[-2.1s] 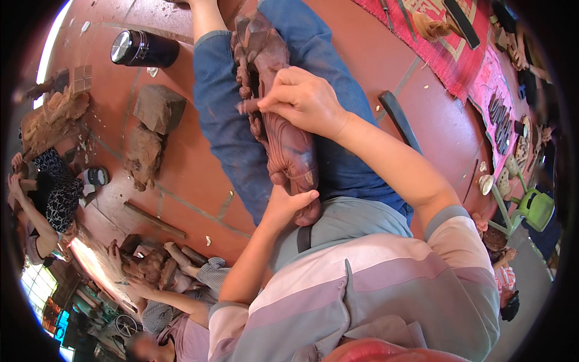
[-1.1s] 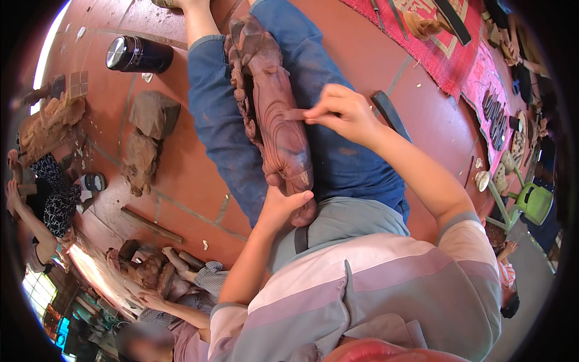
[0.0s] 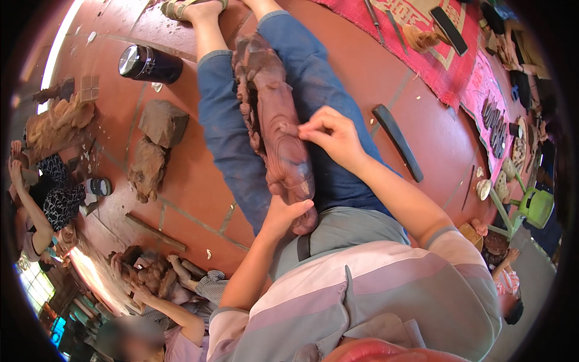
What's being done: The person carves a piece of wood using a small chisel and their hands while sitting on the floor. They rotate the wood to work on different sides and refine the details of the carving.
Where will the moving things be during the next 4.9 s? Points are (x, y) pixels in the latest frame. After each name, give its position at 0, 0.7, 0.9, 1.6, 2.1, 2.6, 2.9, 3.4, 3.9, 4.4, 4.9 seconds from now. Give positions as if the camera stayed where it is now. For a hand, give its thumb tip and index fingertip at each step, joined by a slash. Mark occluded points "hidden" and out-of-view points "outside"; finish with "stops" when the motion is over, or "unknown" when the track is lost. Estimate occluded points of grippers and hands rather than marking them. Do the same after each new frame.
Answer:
reddish-brown carved wooden statue: (279, 132) (267, 133) (263, 139) (263, 135) (266, 135) (268, 129) (263, 128) (269, 151) stops
small folded piece of sandpaper: (290, 129) (274, 123) (273, 138) (270, 124) (271, 133) (273, 132) (257, 109) (263, 138) (260, 144) (258, 160) (257, 130)
left hand: (309, 202)/(299, 177) (294, 207)/(292, 183) (287, 212)/(292, 187) (295, 208)/(293, 185) (296, 206)/(294, 183) (303, 200)/(303, 188) (299, 184)/(298, 178) (296, 183)/(298, 181) (296, 185)/(299, 178) (285, 201)/(285, 190) (294, 206)/(282, 192)
right hand: (301, 129)/(301, 124) (282, 129)/(283, 125) (281, 137)/(284, 134) (278, 131)/(286, 128) (278, 132)/(284, 128) (278, 128)/(284, 127) (265, 109)/(271, 104) (269, 140)/(270, 132) (269, 149)/(268, 140) (275, 164)/(272, 155) (264, 141)/(261, 132)

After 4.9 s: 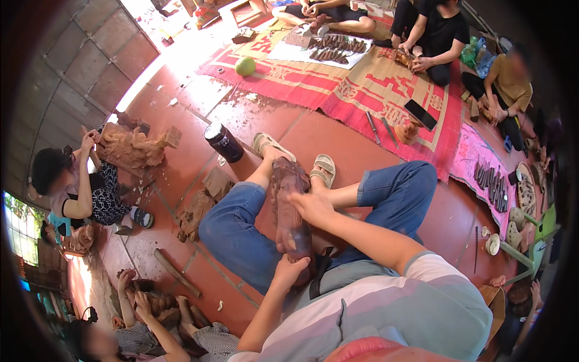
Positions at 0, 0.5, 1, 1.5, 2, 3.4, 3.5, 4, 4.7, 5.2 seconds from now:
small folded piece of sandpaper: (287, 196) (284, 192) (287, 218) (290, 201) (287, 204) (283, 197) (283, 201) (286, 207) (279, 108) (268, 70)
left hand: (306, 258)/(299, 253) (305, 264)/(295, 261) stops
right hand: (290, 203)/(289, 200) (288, 201)/(291, 201) (293, 217)/(295, 215) (296, 205)/(296, 203) (294, 210)/(292, 207) (289, 200)/(289, 198) (290, 205)/(289, 203) (292, 207)/(294, 204) (283, 113)/(290, 95) (266, 71)/(263, 47)

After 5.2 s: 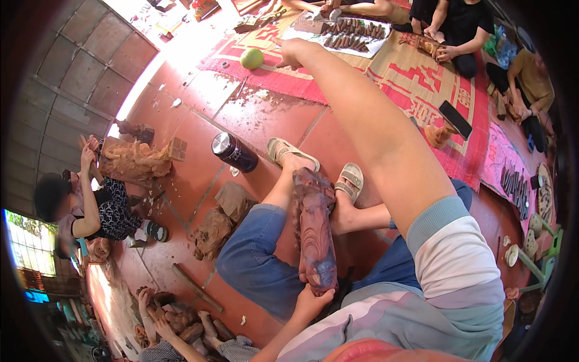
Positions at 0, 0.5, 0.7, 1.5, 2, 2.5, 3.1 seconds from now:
small folded piece of sandpaper: (281, 64) (279, 63) (283, 61) (302, 130) (346, 197) (332, 221) (316, 223)
right hand: (280, 67)/(273, 37) (282, 65)/(277, 37) (282, 61)/(270, 37) (308, 128)/(302, 99) (348, 207)/(348, 197) (341, 229)/(338, 221) (327, 229)/(322, 224)

